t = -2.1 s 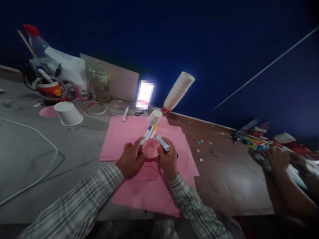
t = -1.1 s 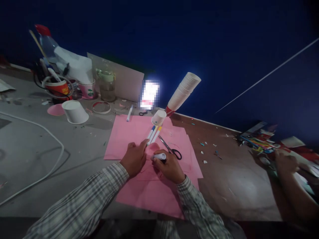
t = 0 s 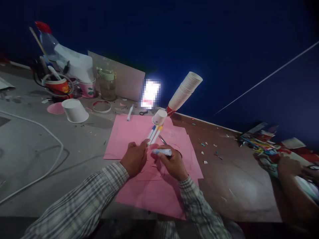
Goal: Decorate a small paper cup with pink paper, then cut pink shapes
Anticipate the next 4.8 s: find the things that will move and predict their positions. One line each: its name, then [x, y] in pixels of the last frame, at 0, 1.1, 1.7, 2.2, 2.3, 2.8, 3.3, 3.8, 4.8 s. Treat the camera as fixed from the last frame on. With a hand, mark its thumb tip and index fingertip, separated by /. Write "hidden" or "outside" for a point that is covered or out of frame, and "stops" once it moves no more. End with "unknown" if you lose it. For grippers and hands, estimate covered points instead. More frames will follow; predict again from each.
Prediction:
white glue tube: [162, 152] [162, 152] [164, 153] [157, 155] [158, 153] [179, 142] [170, 141] [182, 142] [167, 152]
right hand: [159, 152]/[157, 149] [157, 152]/[156, 150] [160, 152]/[159, 151] [152, 155]/[151, 153] [152, 155]/[151, 153] [173, 145]/[173, 136] [164, 146]/[165, 135] [173, 145]/[176, 137] [162, 150]/[159, 151]

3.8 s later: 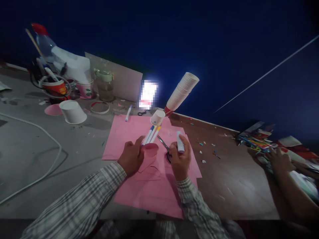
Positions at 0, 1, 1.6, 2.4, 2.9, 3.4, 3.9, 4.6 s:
white glue tube: [180, 142] [165, 152] [156, 156] [157, 154] [156, 154] [168, 149] [161, 151] [162, 143]
right hand: [170, 145]/[174, 136] [159, 150]/[157, 151] [149, 155]/[149, 156] [151, 154]/[150, 155] [152, 153]/[150, 153] [163, 147]/[160, 147] [155, 150]/[154, 149] [158, 148]/[158, 136]

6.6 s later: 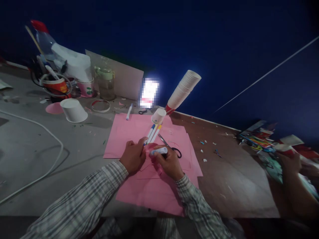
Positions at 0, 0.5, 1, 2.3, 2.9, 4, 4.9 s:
white glue tube: [159, 151] [159, 153] [157, 151] [188, 138] [186, 120] [176, 119] [176, 119]
pink paper circle: [151, 149] [152, 150] [152, 148] [150, 148] [150, 148] [150, 147] [167, 147]
left hand: [143, 150]/[148, 139] [145, 149]/[148, 139] [144, 149]/[148, 139] [143, 146]/[145, 137] [143, 147]/[146, 135] [144, 148]/[145, 135] [159, 147]/[161, 135]
right hand: [155, 152]/[154, 150] [154, 155]/[153, 153] [153, 151]/[152, 149] [189, 141]/[185, 130] [181, 117]/[182, 119] [177, 120]/[175, 120] [170, 135]/[158, 138]

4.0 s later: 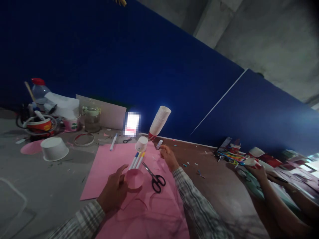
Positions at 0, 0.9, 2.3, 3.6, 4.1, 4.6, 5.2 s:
pink paper circle: [134, 179] [151, 176] hidden [140, 194] [140, 194] [140, 193] [140, 191]
small white paper cup: [142, 144] [142, 144] [137, 179] [141, 198] hidden hidden [140, 199]
left hand: [128, 180]/[130, 165] [142, 177]/[145, 163] [140, 183]/[137, 167] [145, 205]/[144, 189] unknown
right hand: [159, 147]/[158, 146] [152, 163]/[141, 167] unknown

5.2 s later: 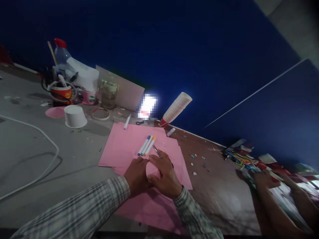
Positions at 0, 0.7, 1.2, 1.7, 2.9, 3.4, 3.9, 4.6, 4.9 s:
left hand: [153, 180]/[154, 164] [154, 182]/[156, 168] [153, 181]/[155, 167] [154, 181]/[154, 167] [151, 178]/[155, 164] [153, 177]/[158, 163] [152, 177]/[155, 165] [157, 194]/[153, 155] [159, 179]/[155, 158]
right hand: [147, 175]/[147, 158] [148, 170]/[145, 163] [148, 169]/[145, 165] [147, 171]/[145, 169] [152, 177]/[155, 158] [152, 171]/[145, 161] [153, 169]/[147, 161] [147, 172]/[157, 147] [156, 172]/[157, 148]

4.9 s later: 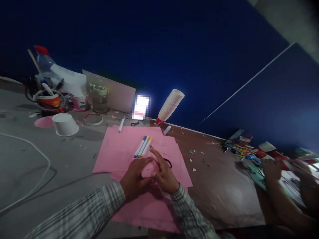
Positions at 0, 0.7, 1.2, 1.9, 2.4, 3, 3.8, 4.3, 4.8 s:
white marker with yellow cap: [147, 146] [147, 146] [145, 148] [143, 150] [138, 150] [126, 149] [125, 147] stops
left hand: [156, 180]/[151, 159] [154, 178]/[154, 163] [155, 177]/[155, 163] [139, 154]/[136, 143] [138, 152]/[136, 147] [136, 148]/[138, 147] [133, 146]/[134, 147] [134, 146]/[135, 147] [135, 147]/[135, 147]
right hand: [151, 174]/[152, 149] [156, 141]/[151, 140] [147, 145]/[144, 144] [150, 150]/[146, 150] [148, 151]/[143, 150] [135, 150]/[139, 156] [135, 151]/[140, 152] [133, 154]/[138, 157] [135, 152]/[135, 156]

